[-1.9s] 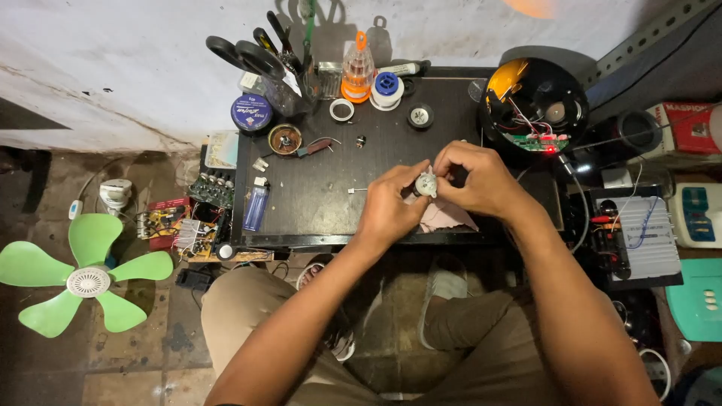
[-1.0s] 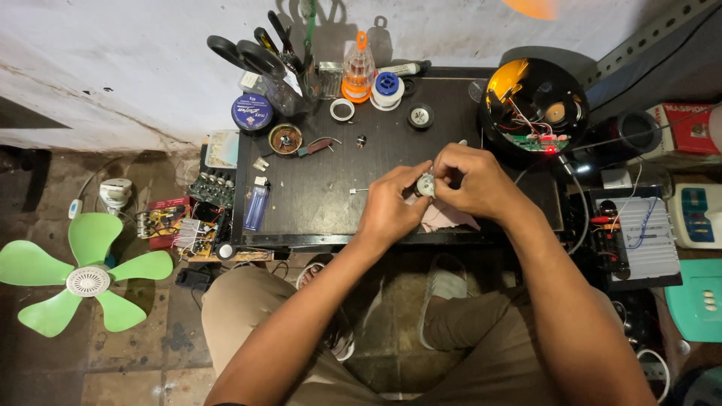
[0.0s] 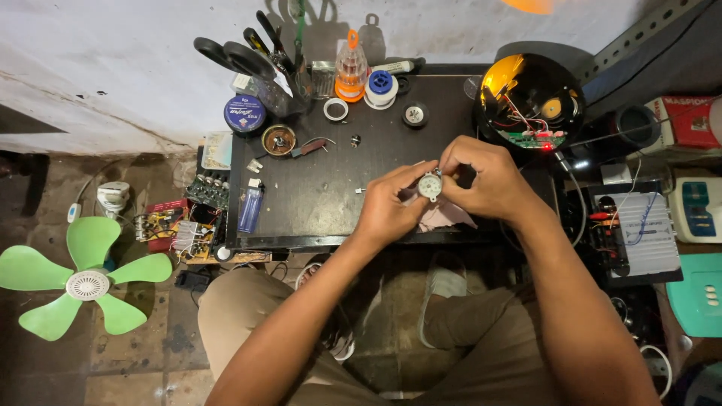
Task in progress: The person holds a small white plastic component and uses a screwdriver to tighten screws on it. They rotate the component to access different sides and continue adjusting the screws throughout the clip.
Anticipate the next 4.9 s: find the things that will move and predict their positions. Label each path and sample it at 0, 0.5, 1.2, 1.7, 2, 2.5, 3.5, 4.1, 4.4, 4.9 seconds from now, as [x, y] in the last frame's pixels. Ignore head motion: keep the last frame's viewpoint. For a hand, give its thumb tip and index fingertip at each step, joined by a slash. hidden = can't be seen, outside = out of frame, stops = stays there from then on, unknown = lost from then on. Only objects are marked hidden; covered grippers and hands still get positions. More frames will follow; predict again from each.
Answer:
small round white geared motor with wires: [430, 186] [429, 187] [429, 186] [428, 184] [427, 184] [417, 180] [412, 188] [418, 187] stops
left hand: [429, 196]/[437, 164] [431, 197]/[439, 164] [431, 198]/[438, 162] [429, 196]/[432, 161] [428, 196]/[432, 161] [419, 192]/[416, 156] [414, 203]/[414, 166] [418, 202]/[420, 163] stops
right hand: [437, 174]/[448, 180] [435, 177]/[446, 184] [436, 177]/[448, 184] [446, 175]/[450, 176] [449, 173]/[451, 170] [451, 175]/[451, 172] [448, 180]/[439, 172] [448, 178]/[444, 167] [442, 183]/[436, 171] [441, 180]/[433, 170]

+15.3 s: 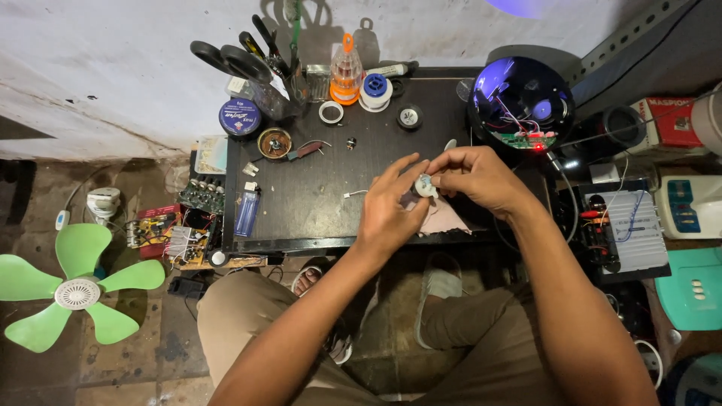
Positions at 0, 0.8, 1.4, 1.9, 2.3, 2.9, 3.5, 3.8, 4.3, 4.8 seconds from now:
right hand: [432, 184]/[426, 173] [447, 169]/[439, 161] [435, 173]/[434, 168] [423, 171]/[424, 165] [423, 174]/[423, 169] [422, 176]/[421, 172] [421, 176]/[419, 174] [423, 178]/[417, 177] [428, 181]/[418, 177] [433, 175]/[420, 172]

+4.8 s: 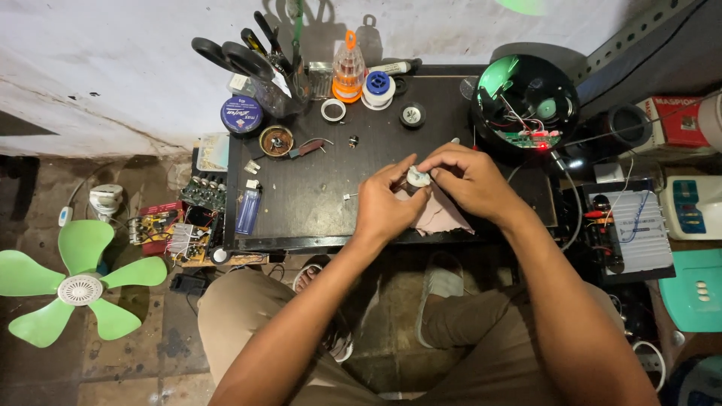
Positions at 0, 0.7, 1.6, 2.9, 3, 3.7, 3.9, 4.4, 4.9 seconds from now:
small round white geared motor with wires: [419, 177] [419, 177] [419, 180] [449, 157] [454, 156] [462, 158] stops
left hand: [426, 191]/[415, 156] [428, 190]/[415, 156] [427, 190]/[423, 156] [447, 169]/[449, 129] [449, 172]/[455, 127] [449, 158]/[453, 140] [448, 161]/[450, 143] stops
right hand: [435, 173]/[422, 170] [434, 174]/[420, 171] [429, 172]/[423, 161] [442, 171]/[455, 137] [446, 170]/[463, 136] [451, 172]/[462, 137] [452, 171]/[461, 134] [456, 167]/[458, 130] [460, 160]/[460, 132]

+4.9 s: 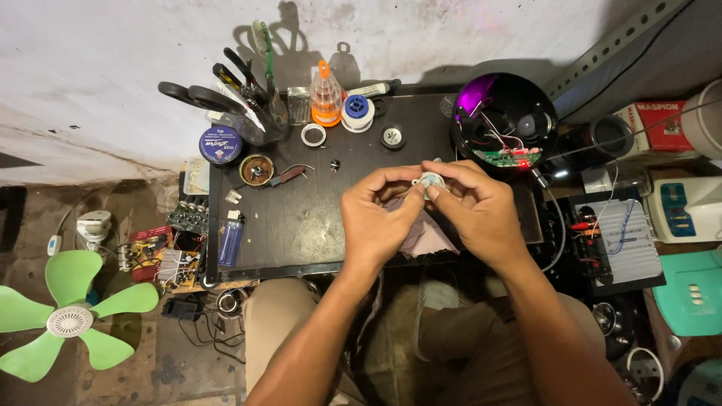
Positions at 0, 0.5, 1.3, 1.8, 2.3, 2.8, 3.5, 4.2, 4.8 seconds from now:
left hand: [420, 186]/[419, 174] [418, 185]/[419, 174] [416, 185]/[417, 171] [415, 189]/[416, 174] [418, 186]/[416, 172] [413, 178]/[412, 168] stops
right hand: [431, 188]/[430, 160] [428, 191]/[430, 162] [425, 191]/[425, 162] [424, 191]/[422, 164] [424, 191]/[426, 164] [424, 205]/[430, 165] [423, 197]/[423, 163] stops

